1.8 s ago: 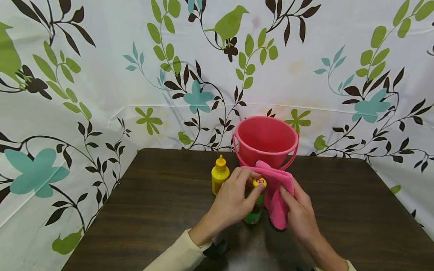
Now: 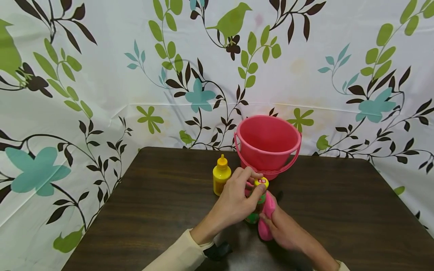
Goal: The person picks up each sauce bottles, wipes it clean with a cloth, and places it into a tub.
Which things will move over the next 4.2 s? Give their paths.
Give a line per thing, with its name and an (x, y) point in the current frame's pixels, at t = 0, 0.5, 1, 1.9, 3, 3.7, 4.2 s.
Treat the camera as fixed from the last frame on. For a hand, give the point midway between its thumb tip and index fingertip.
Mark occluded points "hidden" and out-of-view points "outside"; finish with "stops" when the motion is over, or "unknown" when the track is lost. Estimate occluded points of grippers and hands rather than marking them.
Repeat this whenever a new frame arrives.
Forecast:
pink cloth: (267, 215) (267, 211) (268, 211) (275, 192) (276, 189) (269, 206) (265, 204)
right hand: (251, 205) (252, 213) (252, 213) (265, 185) (273, 180) (254, 186) (250, 189)

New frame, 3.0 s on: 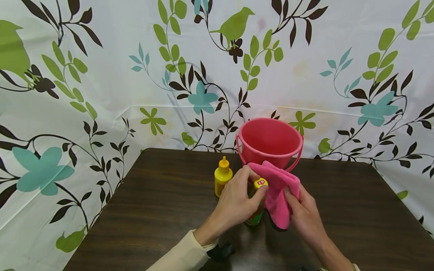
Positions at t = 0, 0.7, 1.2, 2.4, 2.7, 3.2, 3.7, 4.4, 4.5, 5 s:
pink cloth: (278, 191) (271, 208) (266, 206) (268, 211) (268, 211) (274, 214) (278, 198) (284, 202) (283, 206) (274, 211)
right hand: (274, 182) (256, 188) (251, 190) (253, 220) (253, 218) (260, 212) (270, 195) (282, 193) (279, 194) (262, 191)

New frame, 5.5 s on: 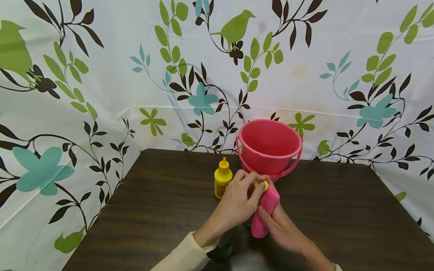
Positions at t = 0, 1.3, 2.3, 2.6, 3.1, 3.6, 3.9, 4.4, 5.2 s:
pink cloth: (265, 208) (268, 214) (273, 216) (275, 204) (282, 192) (283, 202) (280, 208) (269, 209) (265, 209)
right hand: (251, 194) (256, 222) (258, 202) (263, 188) (277, 179) (278, 182) (272, 192) (256, 187) (247, 198)

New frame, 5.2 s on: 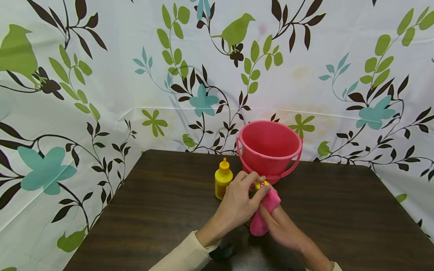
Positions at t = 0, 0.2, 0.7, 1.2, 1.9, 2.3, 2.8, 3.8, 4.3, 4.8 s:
pink cloth: (265, 209) (266, 210) (268, 216) (268, 214) (269, 216) (272, 216) (275, 199) (282, 198) (277, 211) (266, 205)
right hand: (247, 198) (245, 205) (249, 228) (254, 220) (253, 228) (257, 218) (260, 194) (276, 183) (262, 187) (252, 185)

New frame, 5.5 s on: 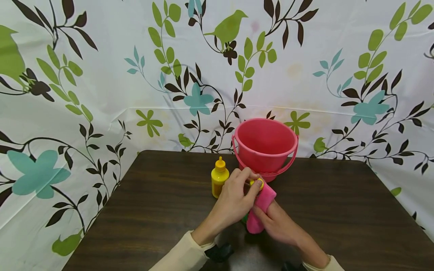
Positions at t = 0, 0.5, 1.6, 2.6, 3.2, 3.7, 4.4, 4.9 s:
pink cloth: (262, 206) (263, 215) (265, 215) (274, 198) (285, 197) (319, 200) (348, 216) (363, 224)
right hand: (240, 199) (247, 226) (247, 211) (264, 176) (284, 171) (320, 175) unknown

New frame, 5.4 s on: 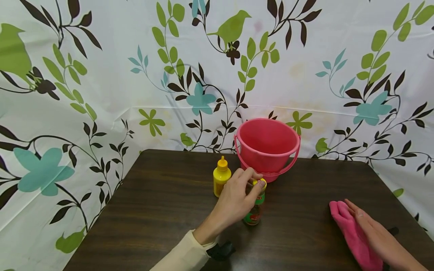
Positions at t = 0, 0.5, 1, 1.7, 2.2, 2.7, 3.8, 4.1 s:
pink cloth: (355, 236) (351, 235) (349, 234) (342, 236) stops
left hand: (256, 183) (256, 183) (257, 184) (256, 185) (257, 185) (257, 185) (263, 192) (263, 191)
right hand: (343, 204) (319, 221) (316, 223) (311, 193) (288, 163) (271, 152) (268, 152) (268, 151)

